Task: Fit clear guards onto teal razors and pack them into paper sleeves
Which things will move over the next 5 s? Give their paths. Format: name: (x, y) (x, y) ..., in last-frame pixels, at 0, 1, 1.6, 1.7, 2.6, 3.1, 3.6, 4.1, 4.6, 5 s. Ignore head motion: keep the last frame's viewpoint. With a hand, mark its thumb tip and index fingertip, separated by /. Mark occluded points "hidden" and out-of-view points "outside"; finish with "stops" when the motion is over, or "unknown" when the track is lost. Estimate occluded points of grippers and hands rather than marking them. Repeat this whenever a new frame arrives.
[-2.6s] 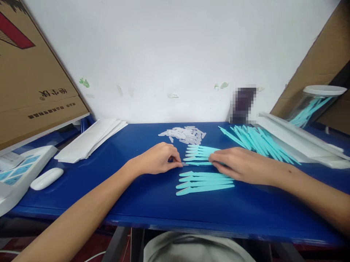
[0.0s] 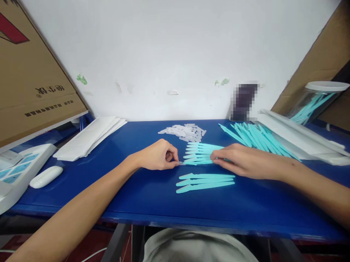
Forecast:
teal razor: (206, 176) (206, 176) (205, 171) (205, 169) (206, 166) (205, 169) stops
teal razor: (205, 181) (205, 181) (205, 181) (205, 181) (205, 181) (205, 181) (205, 181) (205, 178) (206, 173) (207, 170)
clear razor guard: hidden hidden (160, 144) (158, 145) (180, 167) (188, 169) stops
clear razor guard: hidden hidden hidden hidden hidden hidden hidden (171, 143) (174, 167) (179, 172)
left hand: (179, 166)/(176, 166) (166, 138)/(168, 129) (156, 144)/(159, 144) (155, 148)/(158, 148) (178, 169)/(176, 171) (187, 170)/(183, 173) (166, 138)/(170, 134) (166, 144)/(169, 146) (168, 166)/(170, 167) (173, 173)/(172, 174)
right hand: (215, 162)/(222, 169) (217, 176)/(220, 172) (215, 170)/(219, 176) (215, 168)/(221, 175) (219, 164)/(221, 169) (210, 170)/(218, 175) (211, 173)/(218, 175) (215, 178)/(223, 186) unknown

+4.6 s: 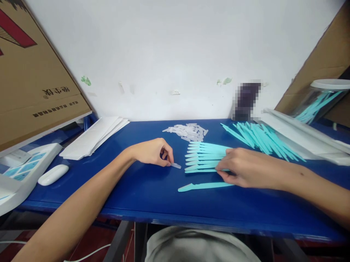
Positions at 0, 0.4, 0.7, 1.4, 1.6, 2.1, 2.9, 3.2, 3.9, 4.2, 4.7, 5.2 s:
teal razor: (207, 186) (207, 186) (207, 186) (207, 186) (207, 186) (207, 186) (209, 186) (209, 177) (210, 176) (211, 177) (210, 182) (209, 177)
clear razor guard: (176, 166) (181, 171) (181, 171) (182, 170) (187, 172) (188, 173) (188, 173) (188, 173) (188, 173) (188, 173) (188, 173) hidden
clear razor guard: hidden hidden hidden hidden hidden hidden (165, 145) (174, 169) (182, 177) (182, 177) (189, 181) (188, 176)
left hand: (170, 165)/(172, 166) (175, 172)/(174, 173) (175, 173)/(174, 172) (179, 173)/(174, 173) (185, 176)/(179, 176) (164, 134)/(168, 128) (159, 148)/(163, 149) (170, 171)/(169, 172) (179, 179)/(176, 179) (179, 179)/(177, 179) (187, 183)/(183, 185) (191, 174)/(186, 163)

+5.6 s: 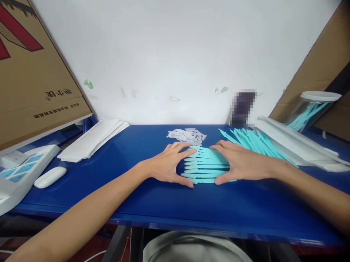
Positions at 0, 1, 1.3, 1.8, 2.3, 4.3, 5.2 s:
bunch of guarded teal razors: (205, 165) (205, 172) (206, 172) (203, 169) (201, 167) (222, 139) (194, 150)
white paper sleeve: (91, 140) (91, 140) (91, 140) (91, 140) (91, 140) (59, 71) (118, 158)
left hand: (193, 190)/(200, 151) (200, 188)/(203, 164) (200, 187)/(203, 165) (201, 180)/(200, 168) (197, 176)/(195, 171) (73, 87)/(92, 91) (119, 150)/(130, 139)
right hand: (217, 182)/(209, 151) (218, 186)/(214, 175) (218, 186)/(216, 175) (212, 175)/(213, 172) (211, 170)/(210, 170) (206, 146)/(221, 152) (198, 151)/(199, 151)

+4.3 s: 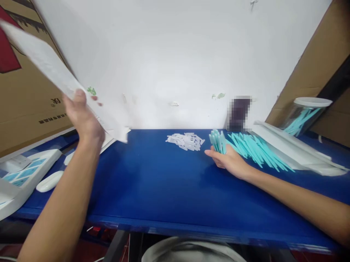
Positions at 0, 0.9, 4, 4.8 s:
bunch of guarded teal razors: (219, 144) (191, 155) hidden hidden
white paper sleeve: (68, 84) (119, 162) (293, 144) (293, 144)
left hand: (78, 96)/(96, 99) (119, 155)/(130, 144) unknown
right hand: (203, 151)/(218, 157) (195, 155)/(197, 155) (237, 146)/(257, 149) (240, 144)/(248, 147)

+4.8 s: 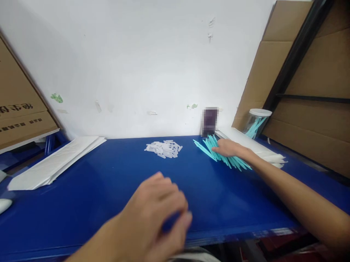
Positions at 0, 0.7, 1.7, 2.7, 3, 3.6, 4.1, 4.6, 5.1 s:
bunch of teal razors: (212, 149) (162, 177) (163, 181) (162, 184) (165, 184) (166, 186) (167, 187) stops
left hand: (181, 201)/(175, 209) (145, 153)/(146, 159) (159, 193)/(167, 164) (151, 181)/(160, 158) (154, 185)/(162, 160) (156, 176)/(163, 160) (156, 172)/(163, 159) stops
right hand: (212, 148)/(219, 151) (165, 186)/(177, 179) (168, 183)/(167, 171) (165, 179)/(161, 171) (172, 176)/(167, 170) (171, 174)/(167, 167) (172, 170)/(168, 168) (173, 172)/(171, 171) (172, 173)/(168, 170)

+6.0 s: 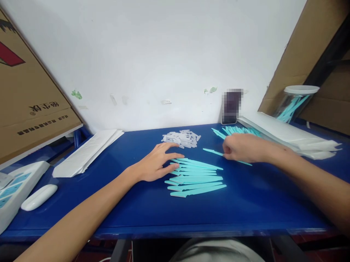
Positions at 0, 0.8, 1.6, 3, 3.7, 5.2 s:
teal razor: (224, 156) hidden (207, 152) (192, 153) stops
clear razor guard: hidden hidden (171, 153) (178, 154) stops
teal razor: hidden hidden (192, 164) (192, 164) (192, 164) (203, 159)
clear razor guard: hidden hidden hidden hidden (167, 141) (172, 156)
left hand: (178, 165)/(185, 158) (169, 148)/(174, 145) (168, 153)/(171, 152) (176, 152)/(176, 155) (167, 142)/(169, 143) (174, 155)/(173, 156)
right hand: (226, 154)/(231, 158) (202, 162)/(199, 163) (212, 152)/(216, 155) (197, 152)/(197, 157) (200, 162)/(199, 162) (214, 161)/(217, 162)

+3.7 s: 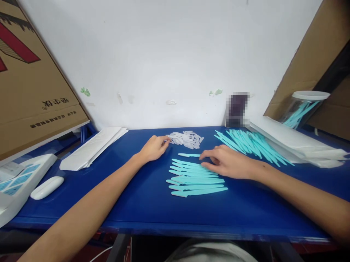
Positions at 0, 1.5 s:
teal razor: (194, 164) (205, 160)
clear razor guard: (170, 140) (175, 155)
left hand: (170, 141)/(172, 143) (176, 155)/(175, 155)
right hand: (202, 163)/(201, 163) (216, 163)/(219, 164)

